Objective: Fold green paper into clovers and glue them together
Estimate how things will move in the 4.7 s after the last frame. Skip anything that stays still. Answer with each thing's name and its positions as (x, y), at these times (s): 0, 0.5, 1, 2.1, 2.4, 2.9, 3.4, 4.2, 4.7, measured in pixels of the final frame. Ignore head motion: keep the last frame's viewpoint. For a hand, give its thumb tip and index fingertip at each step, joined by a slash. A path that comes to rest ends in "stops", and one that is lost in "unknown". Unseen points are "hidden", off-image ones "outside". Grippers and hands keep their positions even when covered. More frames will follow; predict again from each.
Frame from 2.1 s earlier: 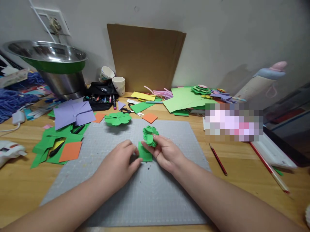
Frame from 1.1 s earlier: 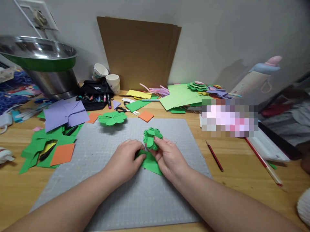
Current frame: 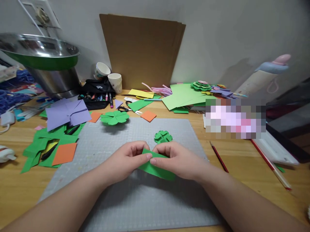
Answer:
green paper piece: (157, 166) (154, 169) (155, 140) (149, 145) (149, 148) (149, 148) (150, 155) (150, 160) (139, 142)
left hand: (155, 154)/(147, 161) (153, 150)/(145, 163) (132, 130)/(126, 141) (147, 145)/(149, 142) (149, 144)/(142, 150) (148, 144)/(145, 150) (148, 152)/(147, 155) (146, 153)/(145, 161) (132, 134)/(130, 144)
right hand: (149, 160)/(156, 167) (148, 158)/(160, 167) (157, 137)/(162, 145) (150, 146)/(152, 139) (150, 143)/(149, 145) (151, 142)/(151, 144) (151, 151)/(150, 157) (154, 155)/(155, 161) (158, 147)/(157, 146)

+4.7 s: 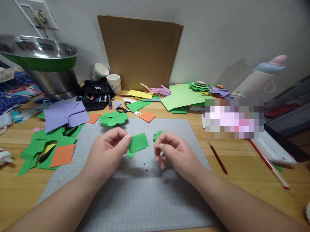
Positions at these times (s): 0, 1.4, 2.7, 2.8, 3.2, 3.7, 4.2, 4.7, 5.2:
green paper piece: (138, 143) (147, 170) (147, 146) stops
left hand: (131, 135)/(129, 145) (150, 154)/(143, 164) (147, 144)/(141, 147) (146, 143)/(141, 147) (149, 148)/(147, 142) (148, 147)/(146, 143) (149, 145)/(147, 148) (151, 148)/(147, 149) (148, 146)/(149, 151)
right hand: (157, 148)/(156, 147) (146, 159)/(151, 167) (149, 143)/(153, 146) (147, 149)/(152, 152) (146, 153)/(153, 151) (147, 149)/(154, 148) (149, 147)/(152, 147) (148, 146)/(152, 151) (150, 142)/(151, 149)

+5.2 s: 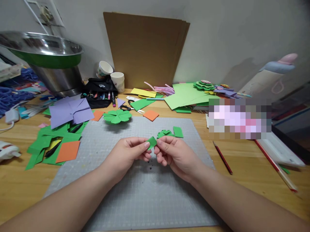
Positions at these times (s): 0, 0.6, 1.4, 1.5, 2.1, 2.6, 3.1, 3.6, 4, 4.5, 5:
green paper piece: (152, 142) (153, 155) (156, 153) (156, 157) (152, 143) (158, 155) (164, 161) (154, 146) (153, 145) (154, 148) (151, 149)
left hand: (153, 144)/(154, 149) (154, 150)/(151, 160) (151, 150)/(149, 155) (153, 154)/(150, 162) (152, 143)/(149, 143) (156, 154)/(159, 142) (157, 158)/(159, 159) (154, 144)/(153, 139) (155, 150)/(149, 145) (153, 146)/(152, 151) (153, 144)/(145, 153)
right hand: (156, 140)/(156, 147) (150, 152)/(157, 157) (159, 151)/(161, 156) (159, 155)/(161, 159) (152, 148)/(152, 154) (152, 144)/(156, 152) (150, 147)/(155, 151) (154, 143)/(156, 149) (153, 145)/(155, 152) (155, 144)/(155, 148) (150, 152)/(148, 147)

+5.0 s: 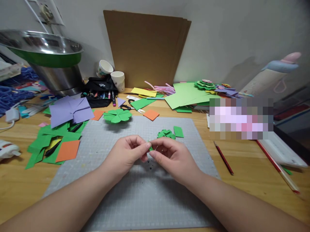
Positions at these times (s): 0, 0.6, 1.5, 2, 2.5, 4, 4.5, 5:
green paper piece: (151, 149) (152, 144) (152, 153) (150, 161) (140, 143) (139, 145) (144, 148) (151, 147)
small green paper square: hidden hidden hidden hidden (167, 136) (147, 170) stops
left hand: (153, 144)/(145, 152) (154, 143)/(149, 142) (154, 146)/(150, 150) (157, 150)/(149, 160) (142, 131)/(134, 142) (141, 146)/(140, 142) (144, 140)/(140, 142) (153, 145)/(147, 146)
right hand: (150, 152)/(148, 147) (151, 150)/(150, 143) (152, 148)/(155, 152) (152, 155)/(157, 165) (168, 132)/(170, 141) (179, 132)/(179, 128) (163, 140)/(161, 142) (147, 157)/(153, 150)

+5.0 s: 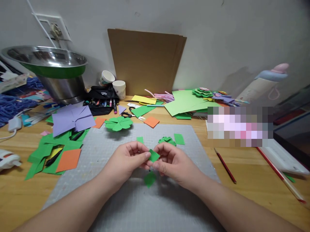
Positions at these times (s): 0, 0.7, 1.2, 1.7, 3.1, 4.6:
left hand: (155, 153)/(149, 155) (157, 157)/(151, 157) (155, 155)/(151, 160) (155, 159)/(150, 162) (149, 159)/(143, 164) (155, 152)/(148, 163)
right hand: (149, 167)/(155, 158) (152, 159)/(158, 157) (154, 153)/(157, 157) stops

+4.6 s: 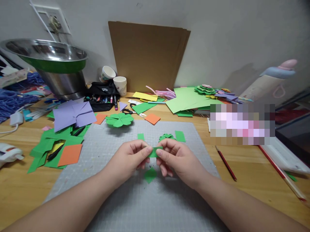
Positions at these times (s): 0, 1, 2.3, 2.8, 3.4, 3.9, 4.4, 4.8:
small green paper clover: (168, 137) (168, 137) (172, 144) (173, 142) (175, 140) (169, 143) (160, 138) (160, 137)
green paper piece: (155, 152) (144, 148) (153, 154) stops
left hand: (156, 148)/(149, 159) (146, 145)/(140, 142) (168, 146)/(166, 136) (176, 152)/(169, 137) (175, 150)/(175, 133) (165, 134)/(160, 140) (161, 137)/(157, 136) (159, 136)/(157, 137)
right hand: (155, 151)/(159, 154) (156, 154)/(164, 161) (175, 145)/(173, 138) (176, 142)/(172, 138) (173, 140)/(172, 137) (179, 143)/(169, 146) (164, 136)/(165, 140) (164, 137)/(165, 138)

